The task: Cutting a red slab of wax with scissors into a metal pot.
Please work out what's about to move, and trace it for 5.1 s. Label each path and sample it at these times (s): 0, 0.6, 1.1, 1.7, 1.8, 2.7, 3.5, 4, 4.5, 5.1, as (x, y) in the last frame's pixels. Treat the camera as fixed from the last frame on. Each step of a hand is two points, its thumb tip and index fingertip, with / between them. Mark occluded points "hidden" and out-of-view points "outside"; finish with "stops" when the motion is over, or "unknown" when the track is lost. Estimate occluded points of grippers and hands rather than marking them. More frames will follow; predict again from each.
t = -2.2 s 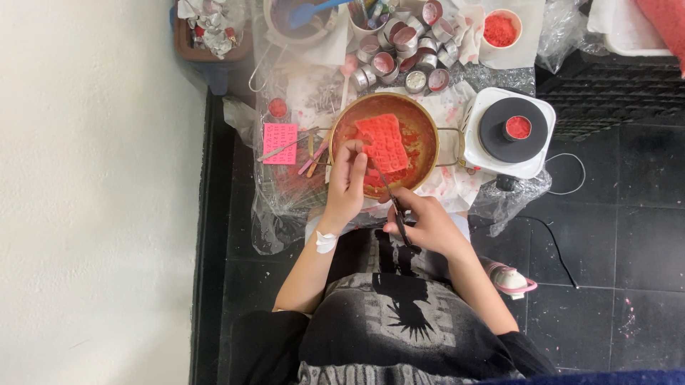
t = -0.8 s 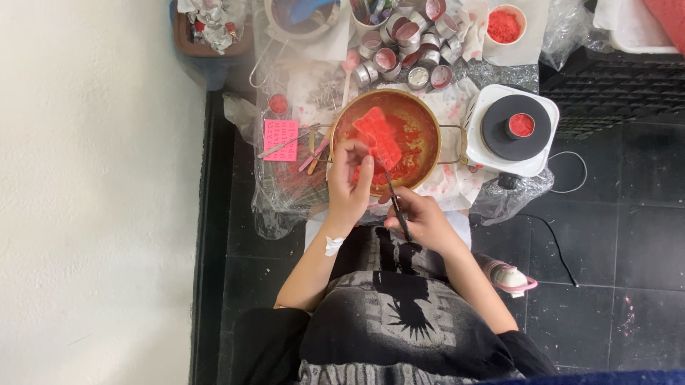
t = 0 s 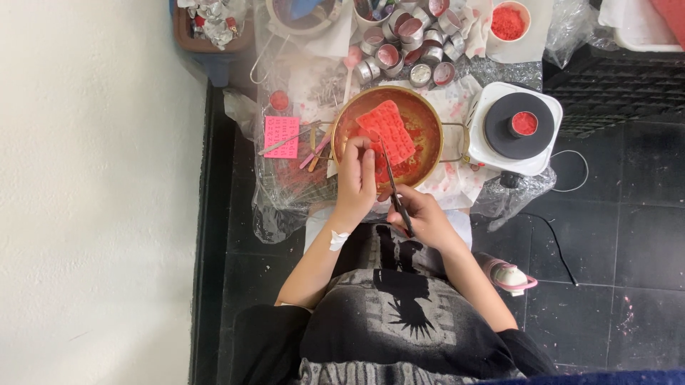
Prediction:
black-handled scissors: (395, 195) (399, 185) (402, 184) (419, 177) (419, 177) (405, 189) (406, 188) (403, 193) (400, 199) (399, 200)
red wax slab: (386, 133) (382, 122) (392, 125) (396, 124) (391, 127) (379, 127) (378, 127) (369, 130) stops
left hand: (370, 151)/(373, 147) (376, 143)/(379, 142) (371, 132)/(381, 132) (385, 139)/(385, 119) (381, 133)/(381, 117) (384, 143)/(374, 117) (380, 142)/(373, 116) (370, 141)/(365, 117) stops
right hand: (386, 218)/(382, 200) (387, 204)/(389, 193) (390, 202)/(391, 191) (406, 189)/(403, 181) (407, 190)/(404, 181) (400, 210)/(392, 199) (402, 208)/(388, 201) (397, 215)/(394, 211) (398, 222)/(398, 221) (398, 224)/(397, 223)

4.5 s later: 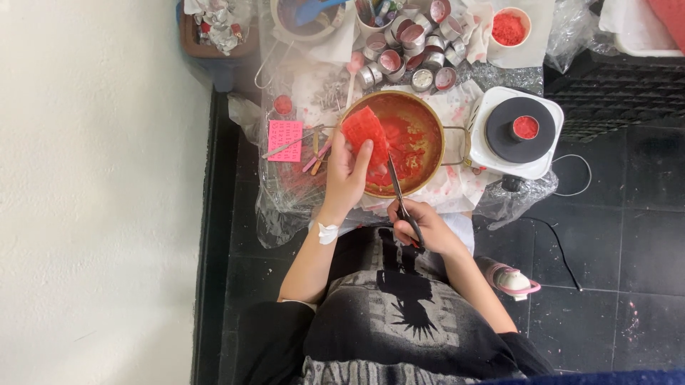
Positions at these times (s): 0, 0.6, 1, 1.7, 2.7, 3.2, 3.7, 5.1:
red wax slab: (366, 134) (366, 131) (367, 132) (383, 130) (382, 128) (393, 135) (400, 143) (391, 159)
left hand: (371, 144)/(360, 116) (371, 140)/(363, 118) (369, 139)/(365, 118) (385, 141)/(382, 112) (378, 152)/(368, 120) (380, 153)/(371, 116) (379, 153)/(379, 136) (383, 160)/(378, 143)
right hand: (397, 225)/(398, 224) (398, 227)/(396, 225) (392, 230)/(398, 229) (398, 232)/(399, 231) (399, 228)/(401, 226) (396, 229)/(405, 229) (395, 230)/(404, 229) (407, 220)/(413, 221)

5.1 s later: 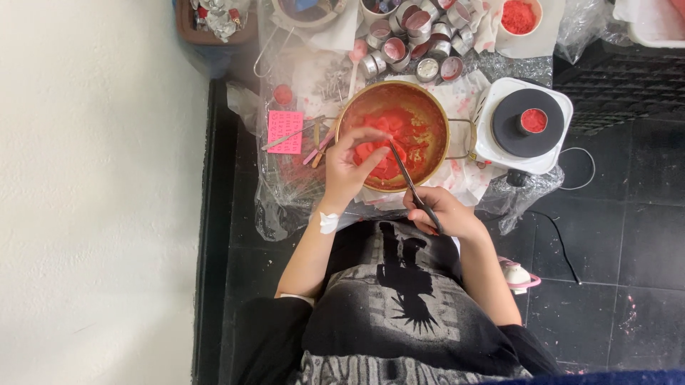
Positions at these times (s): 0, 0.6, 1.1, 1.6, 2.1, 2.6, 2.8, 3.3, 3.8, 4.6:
small tealight tin with red wax: (283, 94) (283, 94) (283, 94) (283, 94) (283, 94) (283, 94) (283, 94) (283, 94) (295, 96) (310, 98)
tiny red wax piece: (387, 143) (384, 142) (387, 142) (383, 142) (381, 144) (381, 146) (382, 146) (353, 126) hidden hidden
left hand: (385, 154)/(381, 136) (381, 149)/(383, 136) (384, 147)/(381, 126) (380, 148)/(368, 116) (374, 149)/(379, 138) (378, 152)/(373, 120) (379, 151)/(375, 120) (353, 133)/(352, 121) (288, 89)/(286, 90) (321, 112)/(298, 80)
right hand: (410, 216)/(416, 216) (408, 216)/(416, 215) (408, 213)/(415, 213) (404, 215)/(415, 213) (406, 221)/(412, 216) (404, 219)/(419, 214) (407, 213)/(418, 210) (406, 207)/(407, 203) (402, 207)/(403, 204) (406, 199)/(404, 195)

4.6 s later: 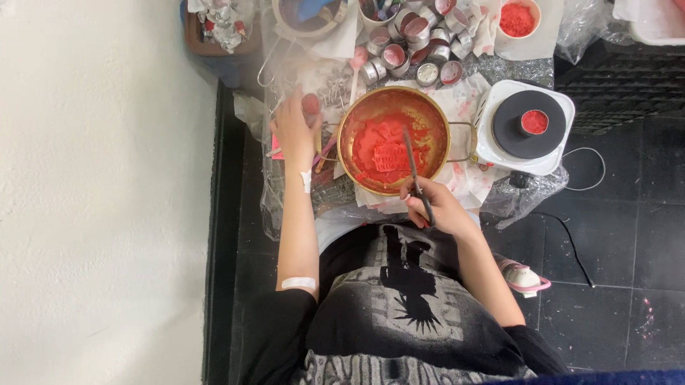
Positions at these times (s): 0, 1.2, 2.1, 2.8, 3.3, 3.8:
black-handled scissors: (415, 181) (395, 181) (411, 185) (410, 186) (405, 188) (403, 192)
red wax slab: (393, 157) (367, 149) (379, 139) (379, 141) (372, 135) (365, 130)
golden metal pot with handles: (393, 140) (374, 139) stops
left hand: (321, 118)/(299, 88) (362, 149)/(357, 136) (375, 148)/(367, 129) (376, 151)/(369, 131) (365, 141)/(352, 117) (356, 136)/(340, 114)
right hand: (405, 202)/(404, 199) (402, 172)/(378, 187) (410, 199)/(397, 201) (408, 198)/(399, 203) (409, 208)/(398, 209) (404, 212)/(396, 214)

